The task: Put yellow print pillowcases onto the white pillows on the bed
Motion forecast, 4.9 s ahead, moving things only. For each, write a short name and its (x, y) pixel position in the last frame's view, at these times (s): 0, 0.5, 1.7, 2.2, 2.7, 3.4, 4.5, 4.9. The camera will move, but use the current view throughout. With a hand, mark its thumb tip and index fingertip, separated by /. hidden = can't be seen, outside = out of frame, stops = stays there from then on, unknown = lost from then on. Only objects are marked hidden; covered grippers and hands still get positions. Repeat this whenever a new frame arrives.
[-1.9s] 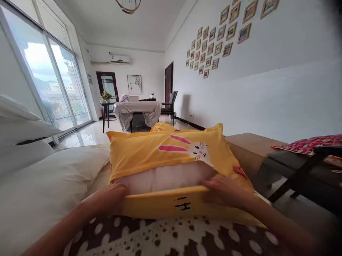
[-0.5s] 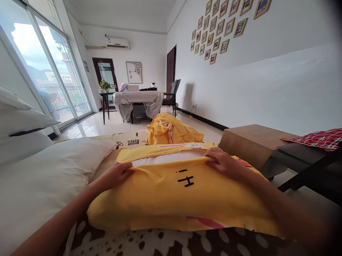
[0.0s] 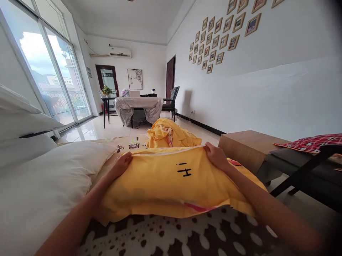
pillow in yellow rabbit-print pillowcase: (171, 181) (172, 185) (170, 144) (176, 129) (161, 161) (157, 163) (150, 163) (155, 170)
left hand: (133, 157)/(132, 161) (124, 162)/(124, 168) (127, 153)/(132, 154) (146, 133)/(148, 138) (133, 185)/(125, 185) (138, 199)/(136, 205) (137, 193)/(125, 206) (136, 203)/(125, 211)
right hand: (205, 147)/(204, 150) (210, 147)/(209, 152) (208, 180)/(207, 178) (214, 187)/(217, 189) (200, 161)/(205, 159) (162, 201)/(155, 195) (158, 200)/(149, 186) (221, 124)/(220, 113)

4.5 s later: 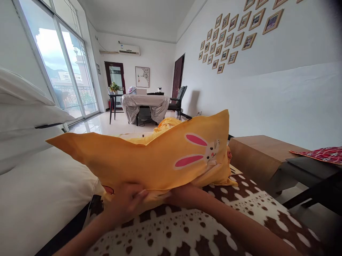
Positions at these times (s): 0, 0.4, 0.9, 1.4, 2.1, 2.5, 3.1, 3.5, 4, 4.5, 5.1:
pillow in yellow rabbit-print pillowcase: (160, 162) (167, 169) (169, 181) (175, 179) (192, 165) (196, 169) (192, 173) (189, 175) (187, 169) (190, 168) (196, 170)
left hand: (148, 192)/(136, 204) (147, 202)/(135, 209) unknown
right hand: (168, 201)/(158, 185) (242, 127)/(240, 115) (243, 126)/(245, 134) (244, 116)/(260, 129) (234, 120)/(236, 120) (143, 136)/(139, 124) (100, 134)/(101, 134) (76, 134)/(79, 138) (73, 149)/(84, 144) (87, 135)/(94, 137) (85, 147)/(98, 148)

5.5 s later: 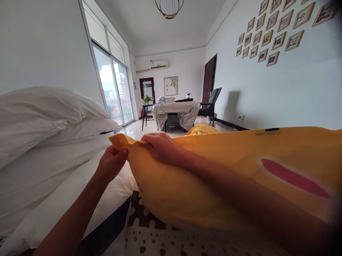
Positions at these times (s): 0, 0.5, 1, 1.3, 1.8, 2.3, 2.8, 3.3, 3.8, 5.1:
pillow in yellow rabbit-print pillowcase: (235, 183) (233, 182) (231, 181) (232, 182) (231, 182) (242, 193) (235, 188) stops
left hand: (128, 150)/(130, 148) (133, 148)/(132, 144) (130, 151)/(130, 151) (139, 161)/(137, 161) (135, 155)/(134, 157) (123, 146)/(122, 147) (128, 148)/(130, 145) (129, 149)/(125, 160) (127, 148)/(125, 151) (138, 161)/(135, 167)
right hand: (144, 145)/(146, 150) (142, 153)/(141, 157) (142, 164)/(139, 167) (140, 170)/(144, 172) (143, 170)/(147, 172) (135, 144)/(136, 143) (134, 137)/(134, 141) (132, 143)/(133, 139) (128, 144)/(130, 148) (134, 136)/(132, 140)

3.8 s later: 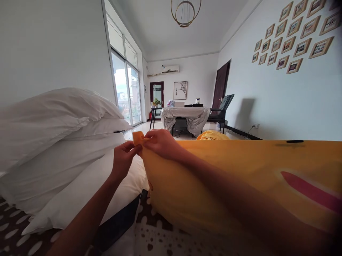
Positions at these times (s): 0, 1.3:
left hand: (143, 146)/(141, 149) (152, 159)/(148, 165)
right hand: (145, 143)/(146, 146) (151, 136)/(148, 139)

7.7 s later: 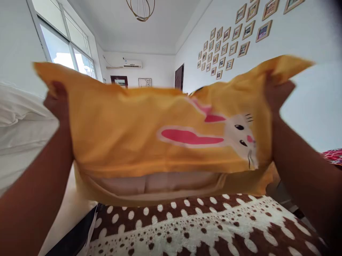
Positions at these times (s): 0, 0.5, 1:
pillow in yellow rabbit-print pillowcase: (174, 141) (178, 150) (174, 117)
left hand: (75, 88)/(75, 99) (74, 105)/(77, 112) (115, 83)/(114, 66)

